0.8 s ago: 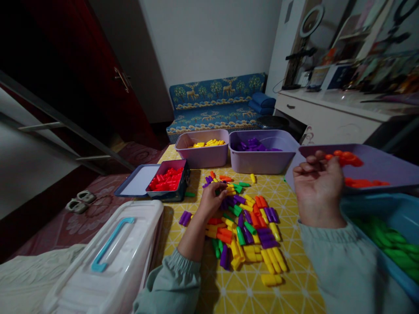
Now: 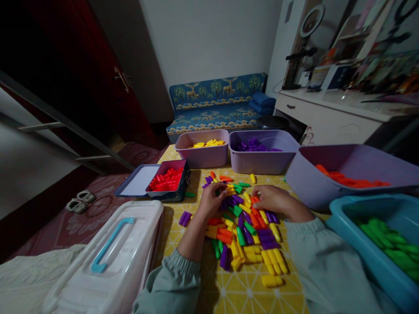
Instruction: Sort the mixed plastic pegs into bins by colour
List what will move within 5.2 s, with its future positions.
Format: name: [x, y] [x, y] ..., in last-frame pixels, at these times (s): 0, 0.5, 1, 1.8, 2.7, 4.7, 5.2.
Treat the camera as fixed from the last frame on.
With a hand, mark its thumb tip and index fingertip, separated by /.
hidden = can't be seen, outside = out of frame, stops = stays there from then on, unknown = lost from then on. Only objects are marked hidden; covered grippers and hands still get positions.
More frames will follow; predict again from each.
orange peg: [255, 200] [244, 188] [234, 190] [280, 155] hidden hidden hidden
right hand: [257, 206]/[254, 198] [244, 192]/[244, 191] [234, 195]/[233, 193] [285, 154]/[280, 158] [329, 161]/[326, 156] unknown

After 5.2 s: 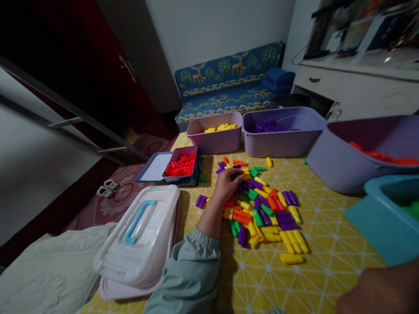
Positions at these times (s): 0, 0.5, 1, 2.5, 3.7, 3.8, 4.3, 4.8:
joined orange pegs: [275, 203] [275, 203] [275, 203] [275, 203] [265, 202] [264, 200] [252, 186] [244, 175]
pile of mixed plastic pegs: [254, 209] [254, 209] [254, 209] [253, 206] [250, 205] [249, 204] [243, 195] [243, 196]
left hand: [242, 176]/[244, 173] [243, 176]/[244, 172] [252, 164]/[253, 165] [237, 173]/[230, 166] [237, 177]/[233, 168] [237, 176]/[233, 168] [230, 170]/[229, 165] [226, 171]/[222, 162]

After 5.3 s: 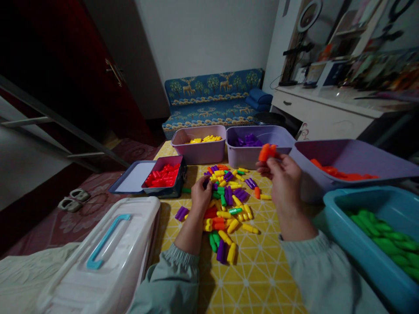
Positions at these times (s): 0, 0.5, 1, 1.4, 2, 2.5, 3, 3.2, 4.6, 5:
bunch of purple pegs: hidden [228, 197] [229, 197] [228, 197] [228, 196] [225, 185] [222, 181] [226, 181] hidden hidden
left hand: [210, 183]/[210, 176] [211, 183]/[211, 176] [210, 183]/[211, 176] [212, 180]/[213, 177] [216, 180]/[218, 178] [227, 187]/[225, 181] [220, 179]/[217, 174] [223, 180]/[221, 178] stops
right hand: [268, 158]/[268, 156] [282, 153]/[274, 155] [232, 206]/[223, 188] [233, 203]/[224, 188] [229, 202]/[224, 192] [228, 193]/[226, 186] [224, 182]/[224, 178] [223, 186]/[224, 183] [264, 135]/[269, 132] [234, 179]/[225, 170]

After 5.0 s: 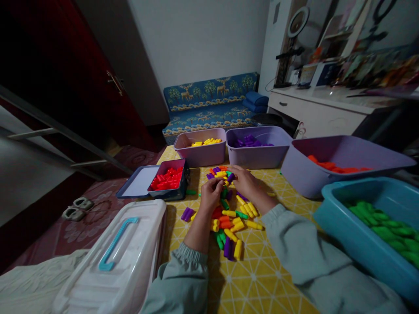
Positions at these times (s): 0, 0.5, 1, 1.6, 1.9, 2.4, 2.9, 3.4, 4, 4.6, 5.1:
bunch of purple pegs: [232, 177] [236, 179] [252, 183] [245, 185] [235, 179] [240, 178] [235, 184] [234, 185] [230, 185] [236, 181] [253, 139]
left hand: [223, 182]/[225, 181] [223, 182]/[225, 181] [224, 183]/[225, 182] [226, 183]/[228, 182] [235, 188]/[233, 186] [228, 184]/[230, 191] [224, 180]/[222, 182] [218, 178]/[219, 182] [236, 190]/[231, 179] [233, 188]/[229, 182] [228, 184]/[226, 181]
right hand: [236, 179]/[226, 170] [237, 181]/[235, 180] [248, 187]/[248, 178] [241, 190]/[241, 182] [231, 179]/[232, 177] [236, 178]/[235, 176] [230, 190]/[230, 183] [231, 191]/[230, 185] [232, 180]/[230, 181] [233, 184]/[233, 182] [258, 138]/[261, 138]

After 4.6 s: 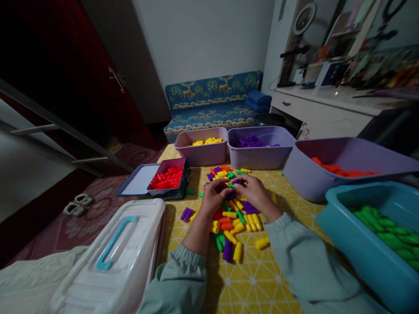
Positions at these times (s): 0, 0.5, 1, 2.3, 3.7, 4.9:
bunch of purple pegs: [237, 181] [256, 139] hidden hidden hidden hidden
left hand: [234, 189]/[230, 182] [229, 184]/[227, 182] [229, 184]/[226, 180] [233, 185]/[232, 182] [235, 168]/[240, 161] [239, 190]/[234, 193]
right hand: [235, 184]/[234, 183] [261, 138]/[264, 138] [232, 176]/[232, 174] [241, 179]/[240, 182] [238, 185]/[236, 184] [255, 175]/[253, 172]

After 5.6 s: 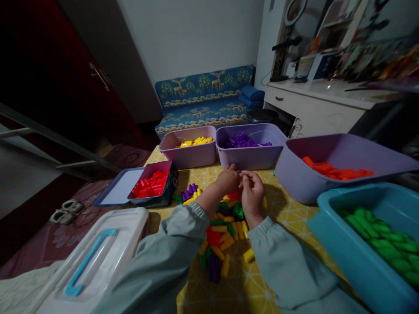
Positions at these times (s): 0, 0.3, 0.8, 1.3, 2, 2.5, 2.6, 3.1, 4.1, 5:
bunch of yellow pegs: hidden hidden hidden hidden hidden hidden hidden [206, 194] [201, 190] [199, 188]
left hand: [239, 182]/[239, 182] [234, 189]/[238, 189] [199, 196]/[199, 185] [204, 200]/[209, 196] [209, 207]/[214, 194] [215, 203]/[217, 190] [216, 201]/[217, 189] [211, 190]/[205, 201] [208, 189]/[207, 182] [203, 186]/[200, 179]
right hand: [246, 176]/[242, 174] [244, 177]/[241, 175] [239, 180]/[236, 179] [230, 190]/[224, 187] [223, 197]/[221, 192] [225, 201]/[218, 190] [225, 201]/[217, 190] [225, 192]/[220, 182] [200, 200]/[204, 176] [216, 186]/[217, 182]

